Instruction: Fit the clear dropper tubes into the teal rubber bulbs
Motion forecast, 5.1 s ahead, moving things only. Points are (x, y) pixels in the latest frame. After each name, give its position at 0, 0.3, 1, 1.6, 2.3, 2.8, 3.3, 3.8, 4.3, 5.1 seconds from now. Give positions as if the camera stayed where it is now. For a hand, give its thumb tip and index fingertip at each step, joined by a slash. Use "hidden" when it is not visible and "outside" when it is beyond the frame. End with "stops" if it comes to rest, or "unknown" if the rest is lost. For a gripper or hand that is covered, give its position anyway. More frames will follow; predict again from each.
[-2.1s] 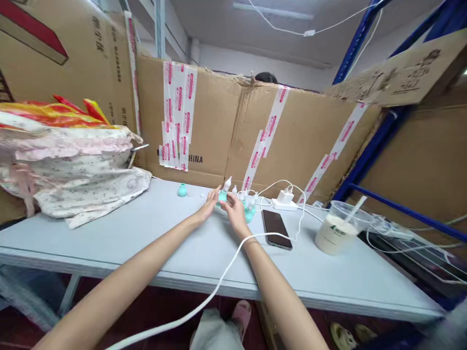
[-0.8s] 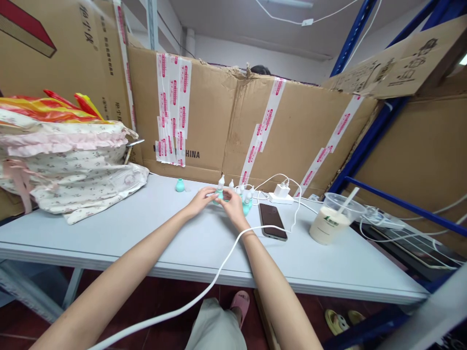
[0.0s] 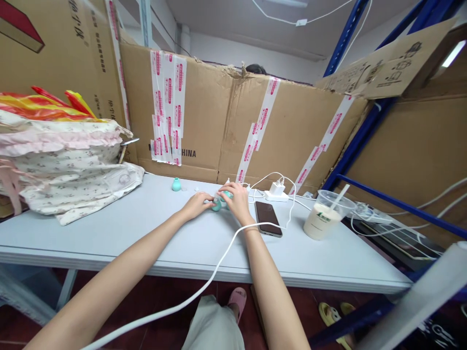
clear dropper tube: hidden hidden (187, 187) (188, 183) (190, 178) (178, 171) (191, 181) (196, 186) stops
left hand: (217, 205)/(218, 204) (214, 200)/(217, 189) (172, 181)/(172, 176) (170, 180)/(171, 176) (190, 180)/(190, 179) (177, 168)/(181, 167) (193, 178)/(196, 179) (198, 182)/(201, 186) stops
right hand: (221, 191)/(218, 191) (224, 189)/(221, 189) (226, 185)/(228, 181) (185, 186)/(185, 178) (189, 173)/(189, 175) (191, 186)/(190, 188) (199, 173)/(197, 176) (202, 182)/(200, 183) (201, 185)/(198, 182) (204, 181)/(201, 180)

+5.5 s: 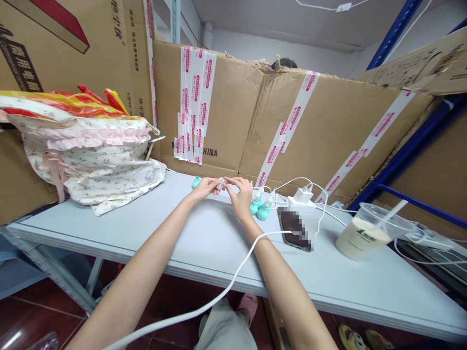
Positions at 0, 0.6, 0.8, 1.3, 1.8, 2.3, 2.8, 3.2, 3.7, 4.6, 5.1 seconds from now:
clear dropper tube: (220, 185) (219, 185) (219, 184) (209, 174) (207, 176) (208, 176) (213, 182) (223, 186) (230, 187) (230, 196) (231, 197)
small white dropper tip: hidden hidden hidden hidden hidden (215, 188) (232, 187) (233, 187) (236, 186) (235, 196) (236, 198)
left hand: (223, 179)/(226, 188) (222, 176)/(224, 188) (223, 179)/(223, 188) (209, 167)/(216, 173) (210, 170)/(214, 173) (211, 171)/(215, 174) (217, 176)/(220, 180) (225, 183)/(230, 186) (231, 190)/(235, 187) (229, 198)/(233, 199) (227, 200)/(231, 203)
right hand: (228, 183)/(225, 179) (227, 184)/(224, 180) (228, 184)/(222, 179) (221, 191)/(217, 184) (218, 189)/(217, 178) (216, 190)/(213, 188) (234, 188)/(233, 186) (237, 186)/(235, 186) (238, 186)/(236, 184) (234, 196)/(236, 200) (236, 197)/(237, 201)

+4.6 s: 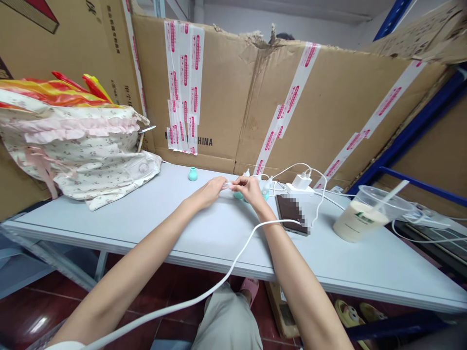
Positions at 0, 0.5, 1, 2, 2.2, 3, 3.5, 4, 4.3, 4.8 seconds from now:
teal rubber bulb: (193, 175) (193, 175) (193, 175) (192, 173) (193, 174) (223, 177) (222, 181) stops
clear dropper tube: (226, 185) (227, 186) (228, 181) (232, 182) (233, 182) (238, 175) (231, 181) (231, 185) stops
left hand: (225, 187)/(229, 187) (223, 189)/(227, 192) (229, 185)/(231, 182) (199, 176)/(185, 165) (199, 177)/(190, 166) (230, 180)/(229, 173) (230, 184)/(228, 179) (229, 188)/(228, 184) stops
right hand: (230, 184)/(232, 188) (232, 186)/(233, 190) (229, 183)/(230, 179) (228, 181)/(229, 178) (228, 181)/(228, 179) (237, 173)/(236, 170) (232, 180)/(233, 180) (230, 186)/(232, 185) (231, 185)/(233, 185) (227, 186)/(230, 185)

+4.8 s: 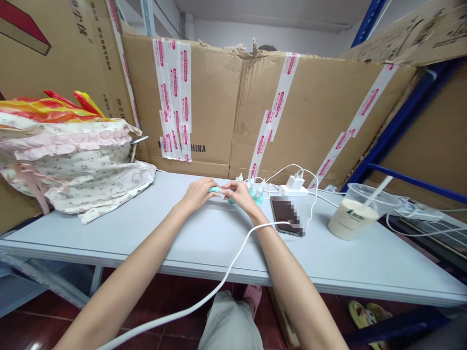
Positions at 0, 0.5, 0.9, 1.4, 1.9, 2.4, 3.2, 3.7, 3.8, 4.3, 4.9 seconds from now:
teal rubber bulb: (215, 190) (214, 189) (210, 179) (226, 176) (225, 178) (223, 185) (214, 196) (214, 196) (215, 196) (218, 181) (222, 181)
clear dropper tube: (223, 192) (223, 189) (221, 173) (227, 161) (226, 162) (223, 169) (226, 184) (225, 185) (226, 184) (224, 168) (226, 166)
small white dropper tip: hidden hidden (226, 169) (228, 152) (226, 153) (223, 162) (230, 179) (228, 179) (228, 178) (227, 161) (228, 158)
left hand: (220, 193)/(219, 189) (222, 194)/(221, 189) (209, 169)/(216, 167) (209, 171)/(216, 167) (208, 172)/(215, 172) (220, 180)/(224, 174) (224, 184)/(228, 192) (225, 184)/(227, 192) (227, 185)/(227, 191) (221, 180)/(223, 169) (208, 171)/(218, 174)
right hand: (219, 191)/(222, 191) (220, 191)/(230, 183) (226, 179)/(231, 168) (222, 182)/(227, 169) (223, 181)/(227, 174) (222, 183)/(223, 177) (234, 176)/(226, 172) (229, 177)/(224, 175) (231, 176)/(224, 171) (227, 176)/(227, 166) (219, 183)/(221, 177)

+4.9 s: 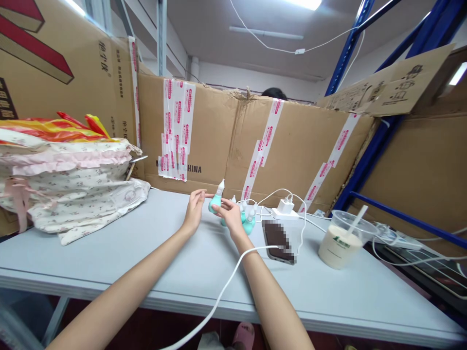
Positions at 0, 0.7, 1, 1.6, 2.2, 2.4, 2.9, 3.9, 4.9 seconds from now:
teal rubber bulb: (215, 204) (215, 206) (215, 208) (212, 213) (215, 212) (213, 214) (201, 207) (222, 213) (221, 213)
clear dropper tube: (220, 189) (204, 196) (204, 197) (202, 202) (205, 199) (203, 200) (200, 191) (223, 201) (223, 200)
small white dropper tip: (223, 182) (200, 193) (201, 194) (198, 198) (201, 193) (200, 194) (201, 185) (224, 196) (224, 196)
left hand: (203, 193)/(211, 196) (200, 190)/(204, 191) (201, 191)/(206, 195) (198, 188)/(211, 192) (207, 195)/(213, 198) (206, 196)/(211, 200) (206, 191)/(208, 190) (226, 200)/(231, 205) unknown
right hand: (213, 206)/(215, 199) (211, 208)/(210, 200) (211, 208)/(209, 202) (208, 211)/(203, 207) (211, 206)/(207, 208) (207, 213)/(203, 208) (248, 193)/(238, 193) (257, 193)/(245, 195) (232, 201)/(225, 207)

